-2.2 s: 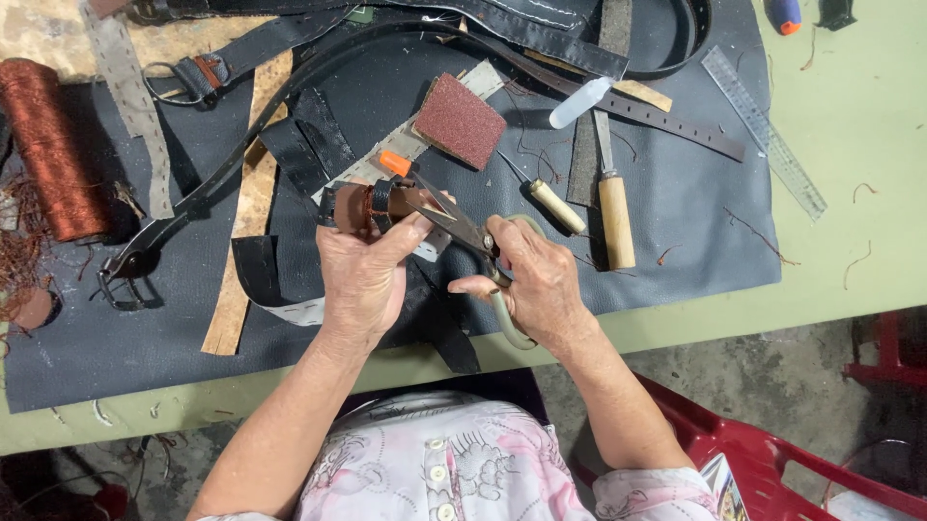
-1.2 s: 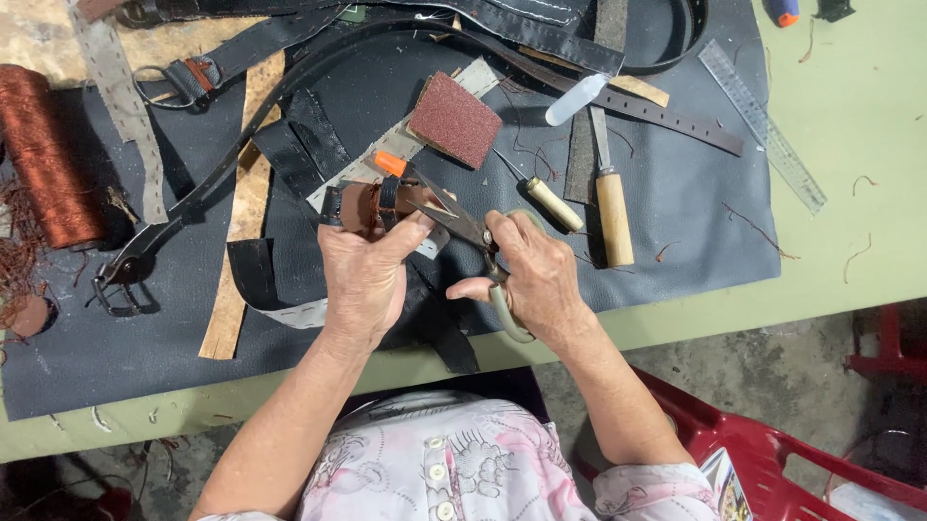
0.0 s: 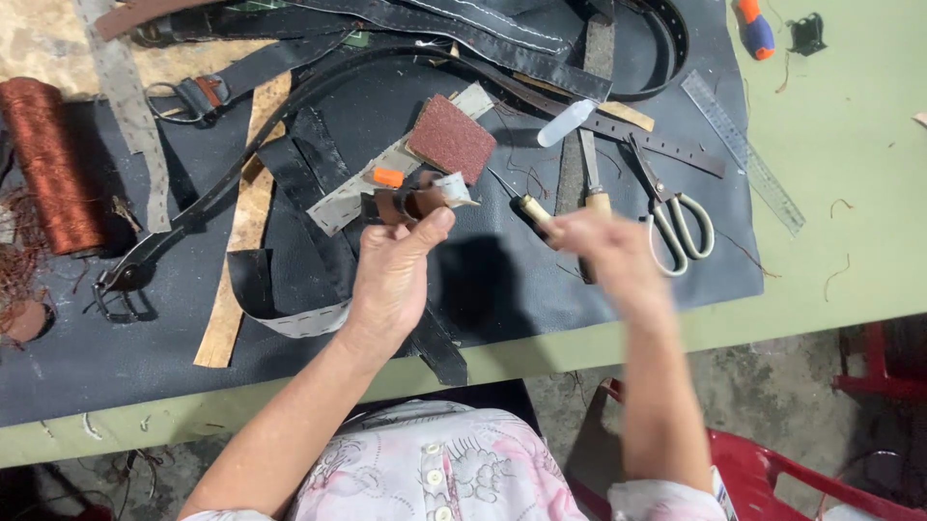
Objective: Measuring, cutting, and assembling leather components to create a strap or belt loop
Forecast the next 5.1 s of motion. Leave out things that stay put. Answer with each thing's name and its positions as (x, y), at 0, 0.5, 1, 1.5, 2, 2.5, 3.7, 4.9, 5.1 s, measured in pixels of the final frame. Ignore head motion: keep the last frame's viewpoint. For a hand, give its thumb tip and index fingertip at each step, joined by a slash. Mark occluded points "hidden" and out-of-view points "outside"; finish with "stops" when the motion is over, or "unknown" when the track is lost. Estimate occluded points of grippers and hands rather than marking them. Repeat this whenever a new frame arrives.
black and grey stitched leather strap with buckle: (427, 200) (441, 168) (452, 143) (455, 162) (443, 162) (424, 163) (433, 169) (424, 181) (426, 181)
left hand: (452, 213)/(438, 196) (426, 266)/(424, 252) (444, 180)/(424, 149) (456, 182)/(446, 168) (438, 175)/(429, 168) (415, 164)/(408, 163) (429, 179)/(422, 176) (420, 172)/(419, 171) (427, 177)/(424, 176)
right hand: (561, 228)/(550, 222) (439, 149)/(447, 142) (463, 118)/(453, 119) (473, 148)/(470, 137) (442, 173)/(450, 160) (420, 194)/(425, 166) (445, 178)/(449, 172) (464, 170)/(457, 137) (443, 169)/(440, 158)

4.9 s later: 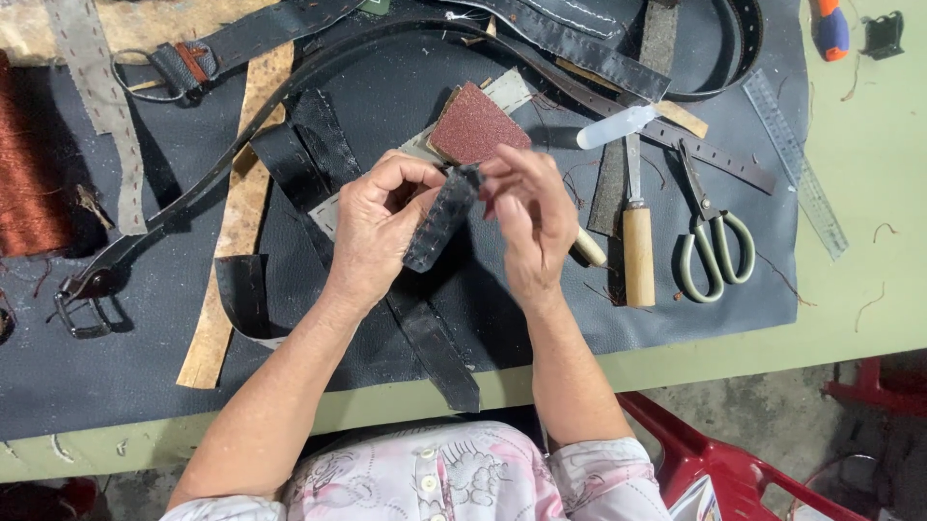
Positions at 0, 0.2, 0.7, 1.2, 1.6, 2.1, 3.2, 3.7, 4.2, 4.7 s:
left hand: (446, 184)/(445, 182) (455, 191)/(451, 189) (452, 192)/(448, 190) (452, 190)/(448, 187) (455, 190)/(452, 187) (451, 182)/(450, 187) (467, 194)/(453, 178) (451, 187)/(443, 183) stops
right hand: (504, 193)/(498, 152) (475, 184)/(473, 171) (455, 197)/(462, 184) (466, 187)/(469, 182) (472, 185)/(474, 182) (461, 183)/(460, 184) (467, 178)/(466, 172) stops

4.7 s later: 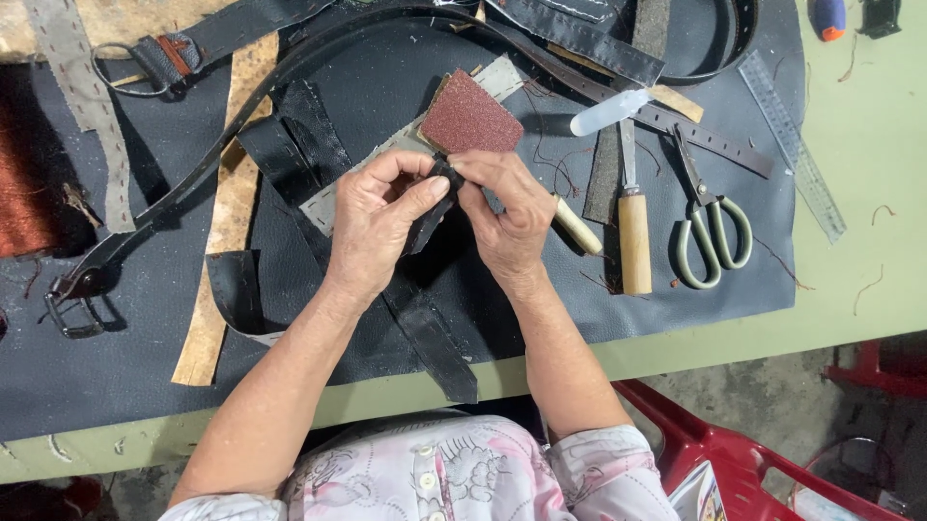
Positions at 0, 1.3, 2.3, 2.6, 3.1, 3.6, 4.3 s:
black and grey stitched leather strap with buckle: (446, 181) (450, 175) (458, 166) (447, 163) (430, 156) (441, 185) (457, 218)
awl with wooden handle: (569, 220) (569, 220) (569, 220) (569, 220) (569, 220) (567, 259) (505, 266)
left hand: (447, 181)/(438, 172) (447, 168)/(443, 161) (443, 182)/(437, 180) (432, 178)/(419, 132) (435, 157)/(431, 151) (448, 181)/(449, 172) (454, 222)/(454, 218)
right hand: (458, 171)/(452, 166) (453, 170)/(451, 161) (481, 147)/(479, 153) (476, 145)/(475, 153) (505, 175)/(516, 150) (564, 265)/(570, 245) (499, 273)/(492, 249)

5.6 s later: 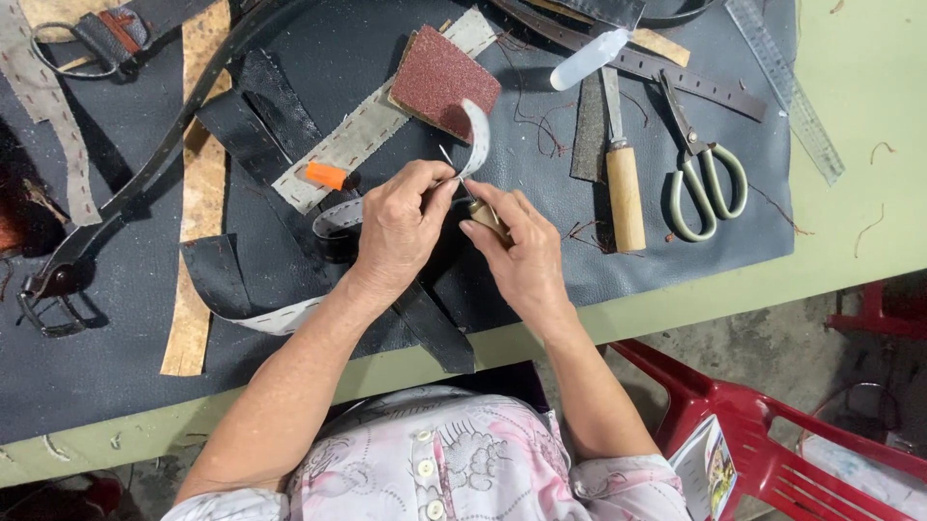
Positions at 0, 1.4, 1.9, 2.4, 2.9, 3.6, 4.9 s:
black and grey stitched leather strap with buckle: (461, 177) (446, 179) (434, 171) (431, 171) (435, 166) (433, 165) (437, 150)
awl with wooden handle: (482, 213) (485, 226) (487, 222) (474, 219) (476, 217) (474, 221) (550, 194)
left hand: (450, 181)/(452, 178) (446, 178)/(444, 176) (433, 167)/(434, 164) (431, 168)/(432, 161) (426, 168)/(427, 163) (421, 164)/(424, 164) (427, 186)/(414, 155)
right hand: (463, 223)/(468, 181) (485, 239)/(468, 190) (483, 231)/(474, 183) (469, 229)/(457, 184) (471, 228)/(453, 186) (475, 223)/(452, 185) (475, 100)/(475, 112)

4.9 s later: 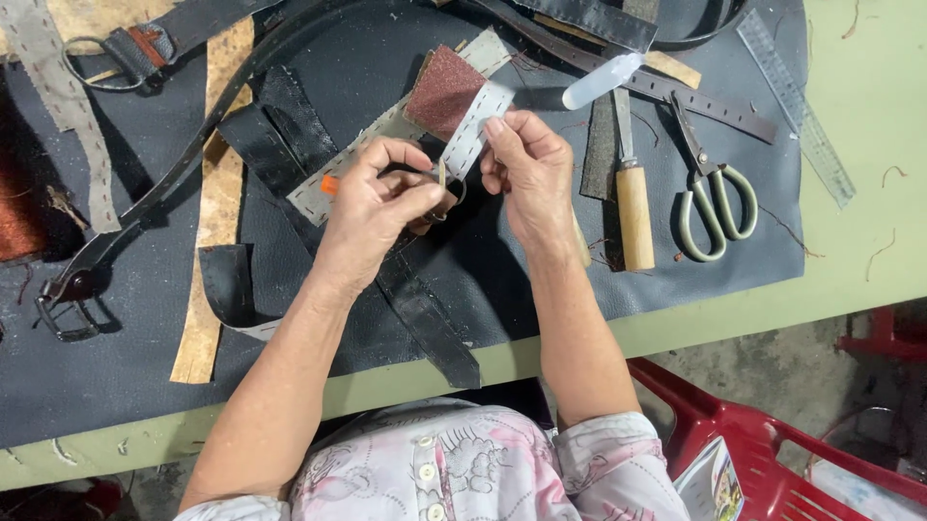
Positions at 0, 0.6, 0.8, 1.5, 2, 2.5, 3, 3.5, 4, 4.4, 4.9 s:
black and grey stitched leather strap with buckle: (450, 168) (435, 179) (433, 179) (438, 178) (424, 157) (438, 161) (438, 162) (429, 179) stops
left hand: (440, 203)/(428, 173) (461, 208)/(429, 150) (449, 204)/(427, 134) (442, 190)/(432, 162) (422, 171)/(408, 144) (437, 178)/(429, 160) (432, 179)/(427, 161) (423, 180)/(422, 170) (427, 182)/(429, 171) (441, 176)/(436, 170) (425, 175)/(426, 165)
right hand: (490, 120)/(489, 132) (430, 184)/(428, 164) (442, 179)/(445, 166) (445, 165)/(450, 157) (462, 147)/(439, 170) (464, 152)/(466, 145) (458, 159)/(464, 152) (445, 169)/(434, 169) (435, 176)/(441, 161) (435, 181)/(445, 160) (444, 177)/(450, 164)

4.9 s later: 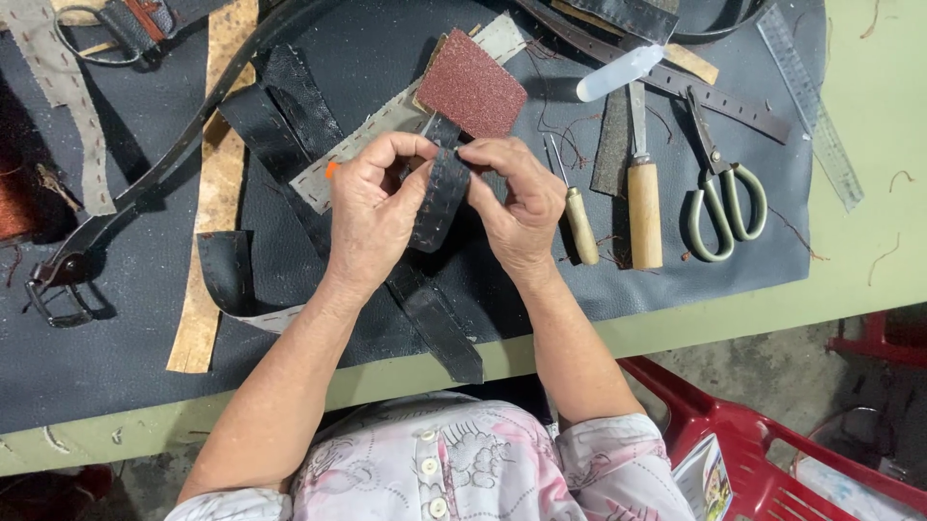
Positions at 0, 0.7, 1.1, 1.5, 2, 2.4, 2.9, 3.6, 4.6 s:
black and grey stitched leather strap with buckle: (446, 168) (455, 174) (451, 176) (448, 173) (452, 173) (439, 159) (450, 159) (456, 168) (469, 166)
left hand: (437, 164)/(438, 154) (451, 166)/(452, 161) (444, 166)/(446, 168) (442, 162)/(444, 165) (451, 156)/(448, 165) (429, 141)/(431, 151) (445, 146)/(438, 142) (438, 151)/(449, 152) (448, 158)/(461, 159)
right hand: (457, 168)/(464, 153) (471, 165)/(468, 165) (473, 168)/(462, 167) (469, 167)/(458, 168) (460, 162)/(456, 161) (458, 161)/(459, 167) (445, 156)/(442, 150) (448, 171)/(449, 168) (458, 171)/(466, 171)

